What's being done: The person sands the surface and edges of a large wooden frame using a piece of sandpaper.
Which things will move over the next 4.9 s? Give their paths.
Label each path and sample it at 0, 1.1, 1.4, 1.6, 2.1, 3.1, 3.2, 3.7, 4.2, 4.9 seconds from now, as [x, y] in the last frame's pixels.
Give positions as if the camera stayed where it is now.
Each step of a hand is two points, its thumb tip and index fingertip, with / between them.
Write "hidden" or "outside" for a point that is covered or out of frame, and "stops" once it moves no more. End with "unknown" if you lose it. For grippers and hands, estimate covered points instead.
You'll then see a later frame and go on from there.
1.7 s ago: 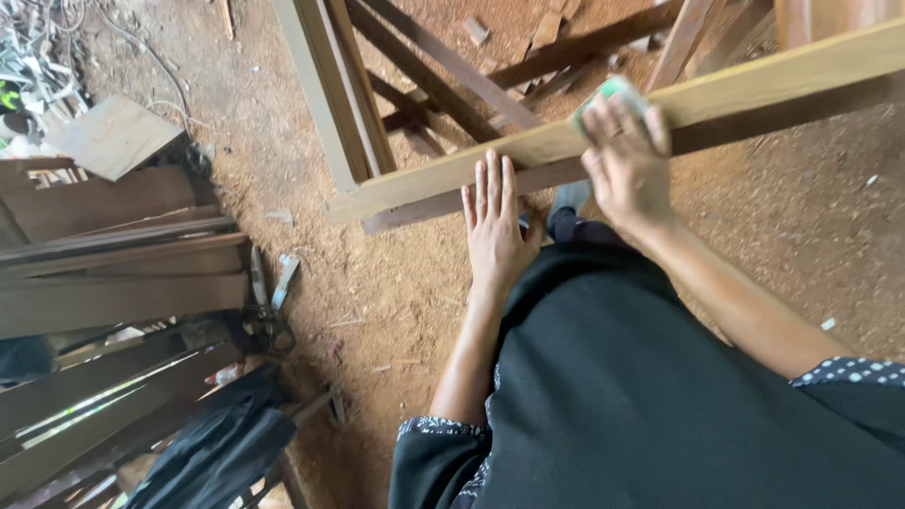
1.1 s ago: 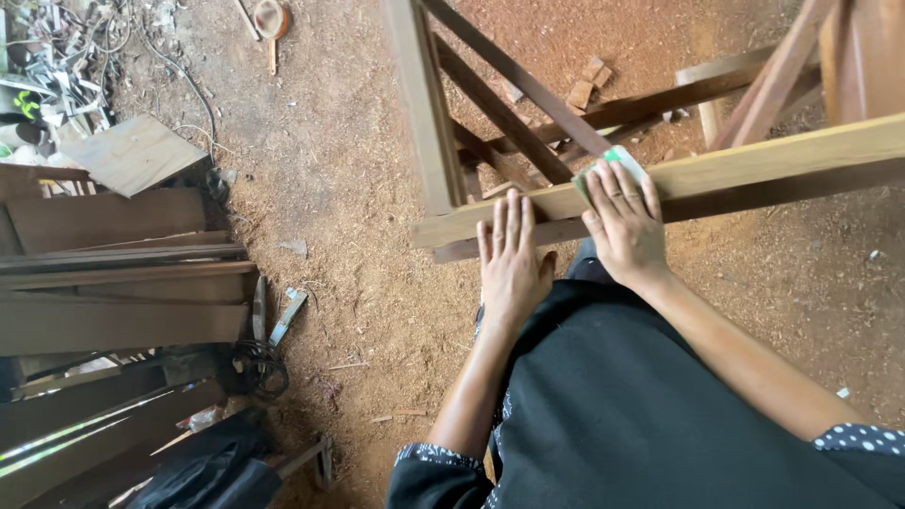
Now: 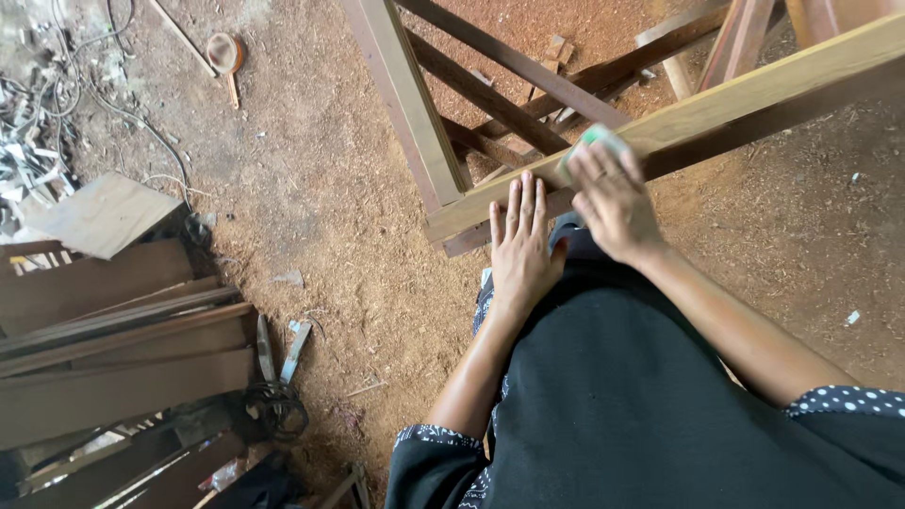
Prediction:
green and white sandpaper: [595, 151] [711, 73] [699, 92] [695, 101] [701, 101] [708, 91] [710, 89] [794, 34] [794, 30] [766, 65]
left hand: [566, 242]/[535, 182] [582, 225]/[547, 164] [619, 199]/[585, 139] [639, 199]/[604, 132] [651, 193]/[648, 118] [663, 192]/[656, 112] [666, 192]/[657, 112] [673, 185]/[661, 107] [681, 176]/[658, 104] [689, 182]/[667, 113]
right hand: [586, 195]/[583, 159] [683, 115]/[678, 80] [672, 132]/[676, 95] [677, 144]/[678, 104] [680, 142]/[675, 103] [686, 132]/[680, 93] [687, 136]/[681, 97] [751, 78]/[750, 42] [750, 77]/[747, 41] [738, 103]/[729, 75]

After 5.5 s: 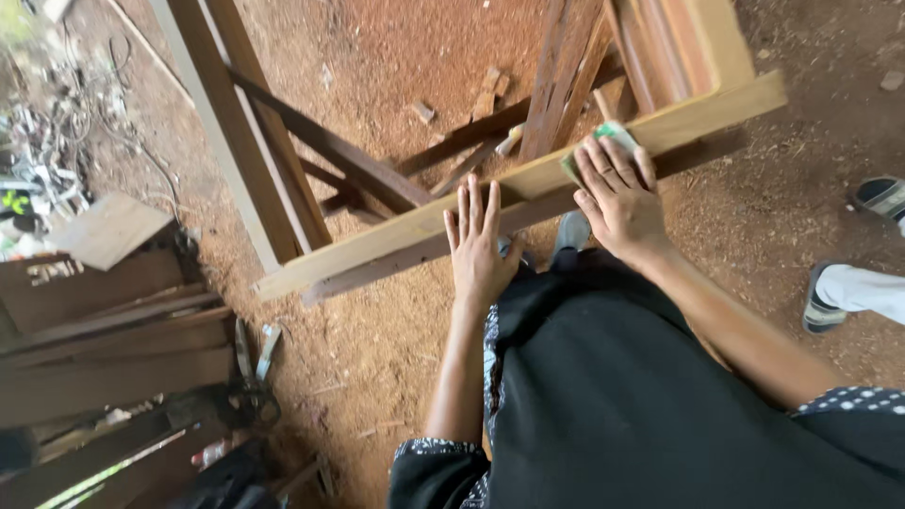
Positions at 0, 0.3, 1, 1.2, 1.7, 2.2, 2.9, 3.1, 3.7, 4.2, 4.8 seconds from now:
green and white sandpaper: [604, 148] [647, 133] [548, 138] [470, 192] [491, 175] [458, 196] [404, 303] [377, 318] [293, 374] [271, 379] [225, 406]
left hand: [518, 236]/[490, 184] [511, 242]/[485, 198] [458, 266]/[422, 220] [453, 263]/[413, 218] [437, 275]/[399, 228] [376, 295]/[335, 257] [368, 383]/[339, 338] [347, 398]/[317, 357] [277, 416]/[261, 360] [199, 430]/[209, 375] [188, 385]/[196, 349]
right hand: [588, 190]/[590, 148] [614, 169]/[615, 130] [525, 178]/[519, 144] [470, 223]/[460, 191] [477, 216]/[477, 184] [436, 232]/[441, 193] [392, 333]/[392, 300] [366, 349]/[369, 315] [283, 394]/[285, 365] [258, 406]/[254, 381] [200, 428]/[211, 401]

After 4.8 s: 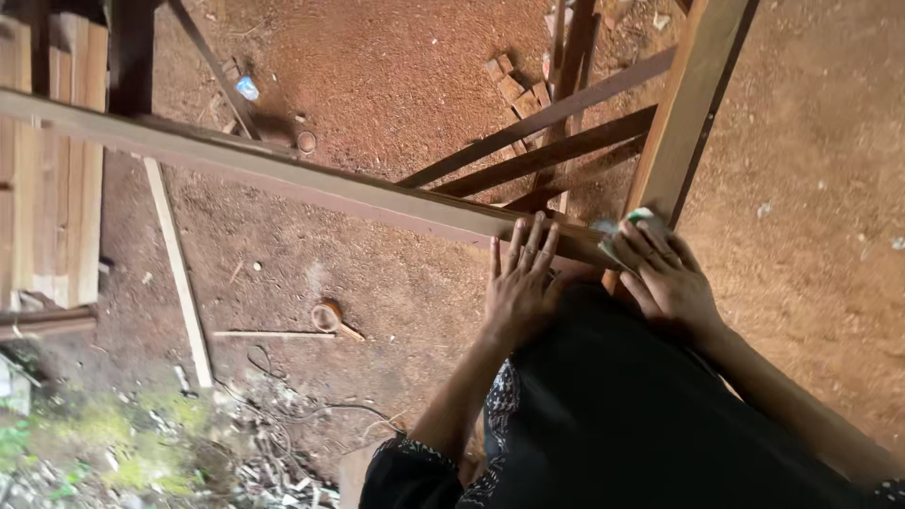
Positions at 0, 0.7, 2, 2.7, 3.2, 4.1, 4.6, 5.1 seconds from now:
green and white sandpaper: [631, 232] [564, 226] [590, 245] [554, 215] [487, 212] [544, 221] [596, 235] [535, 220]
left hand: [569, 276]/[553, 229] [494, 275]/[493, 214] [483, 267]/[476, 214] [458, 260]/[453, 201] [425, 258]/[435, 200] [427, 250]/[430, 196] [408, 238]/[399, 189] [417, 251]/[375, 170]
right hand: [623, 282]/[611, 247] [535, 248]/[546, 215] [553, 265]/[552, 231] [508, 241]/[517, 213] [482, 226]/[488, 214] [524, 220]/[523, 205] [563, 228]/[556, 215] [508, 230]/[512, 209]

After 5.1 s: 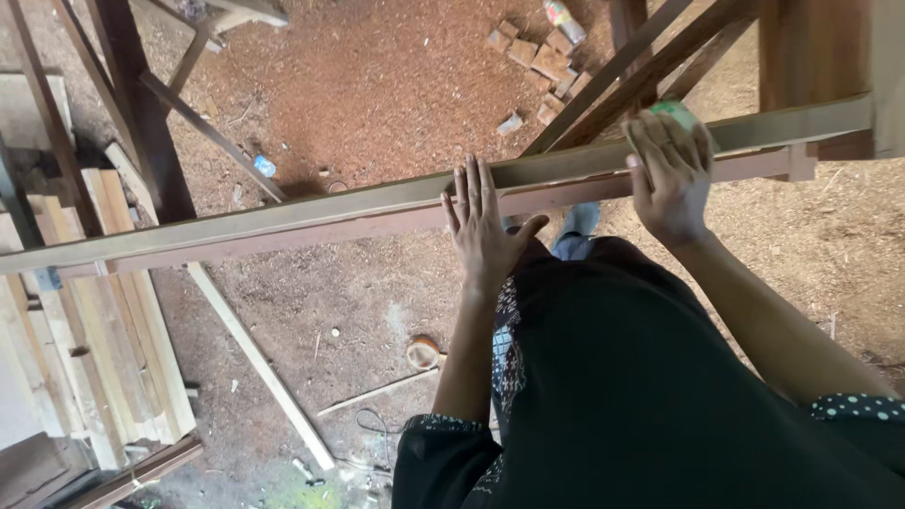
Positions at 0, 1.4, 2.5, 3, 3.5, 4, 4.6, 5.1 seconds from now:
green and white sandpaper: [667, 124] [568, 137] [505, 145] [502, 137] [529, 136] [531, 115] [698, 104] [676, 131]
left hand: [551, 220]/[475, 162] [476, 234]/[443, 164] [436, 194]/[412, 145] [461, 214]/[442, 155] [472, 213]/[447, 151] [467, 201]/[443, 143] [491, 196]/[469, 142] [526, 204]/[503, 155]
right hand: [640, 151]/[636, 127] [537, 157]/[533, 128] [487, 182]/[483, 145] [484, 180]/[484, 146] [505, 161]/[510, 130] [511, 148]/[503, 119] [663, 123]/[664, 102] [627, 135]/[628, 104]

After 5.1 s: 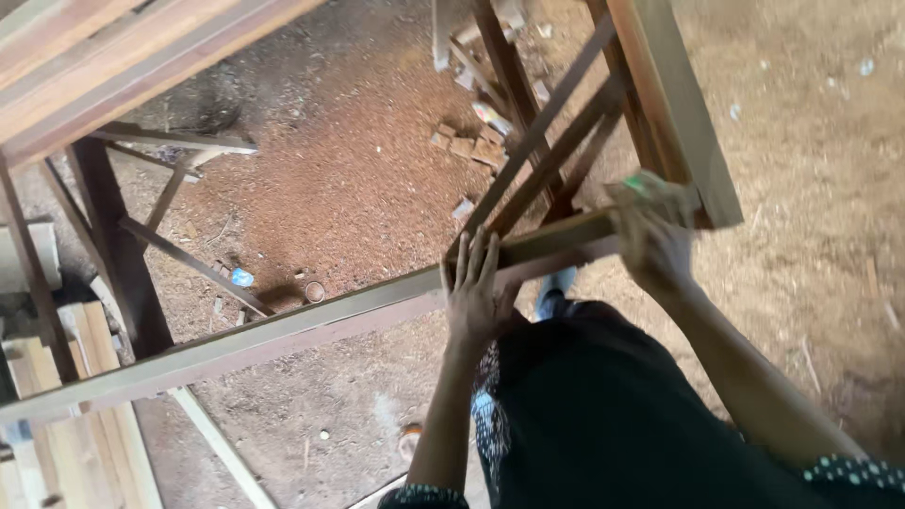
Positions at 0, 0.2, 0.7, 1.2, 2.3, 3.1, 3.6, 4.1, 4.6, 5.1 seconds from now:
green and white sandpaper: [648, 194] [632, 178] [528, 223] [485, 237] [646, 207] [652, 209] [649, 209] [539, 243] [424, 253] [336, 292]
left hand: [519, 272]/[491, 229] [537, 276]/[507, 234] [521, 283]/[484, 235] [459, 301]/[429, 247] [482, 293]/[444, 239] [509, 292]/[467, 242] [492, 310]/[442, 267] [434, 322]/[404, 277] [359, 328]/[330, 278] [346, 325]/[322, 275]
right hand: [603, 201]/[599, 173] [606, 208]/[596, 183] [523, 265]/[509, 226] [474, 257]/[467, 228] [604, 233]/[616, 201] [610, 236]/[607, 207] [625, 240]/[623, 209] [514, 263]/[502, 235] [409, 278]/[399, 256] [337, 309]/[340, 293]

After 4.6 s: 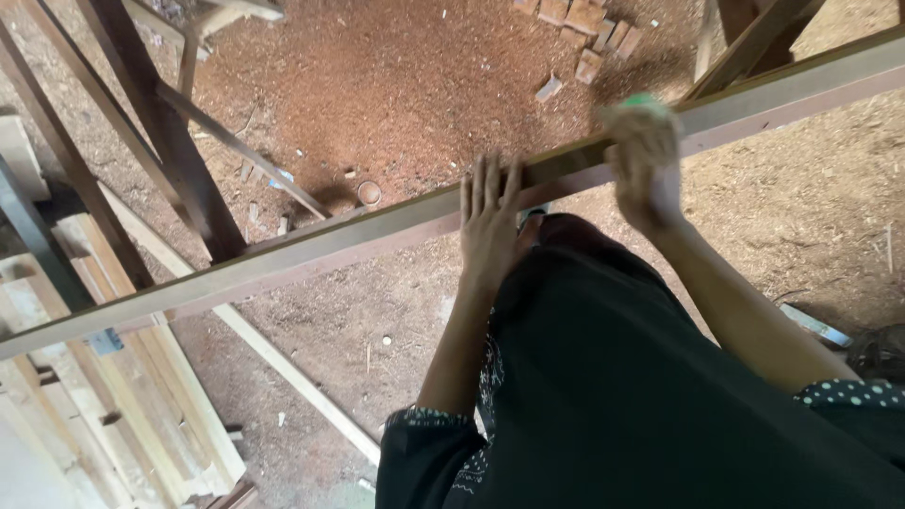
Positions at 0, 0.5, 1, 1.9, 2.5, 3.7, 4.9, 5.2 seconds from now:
green and white sandpaper: [639, 117] [553, 161] [616, 129] [509, 115] [394, 165] [427, 162] [441, 160] [449, 162]
left hand: [541, 216]/[516, 157] [526, 215]/[502, 156] [492, 220]/[447, 171] [399, 238]/[362, 182] [388, 230]/[345, 180] [408, 221]/[372, 174] [361, 231]/[322, 182] [364, 232]/[323, 183]
right hand: [613, 150]/[601, 125] [560, 180]/[553, 164] [591, 170]/[577, 146] [483, 133]/[494, 153] [395, 185]/[391, 161] [432, 188]/[416, 164] [443, 194]/[432, 162] [440, 201]/[427, 171]

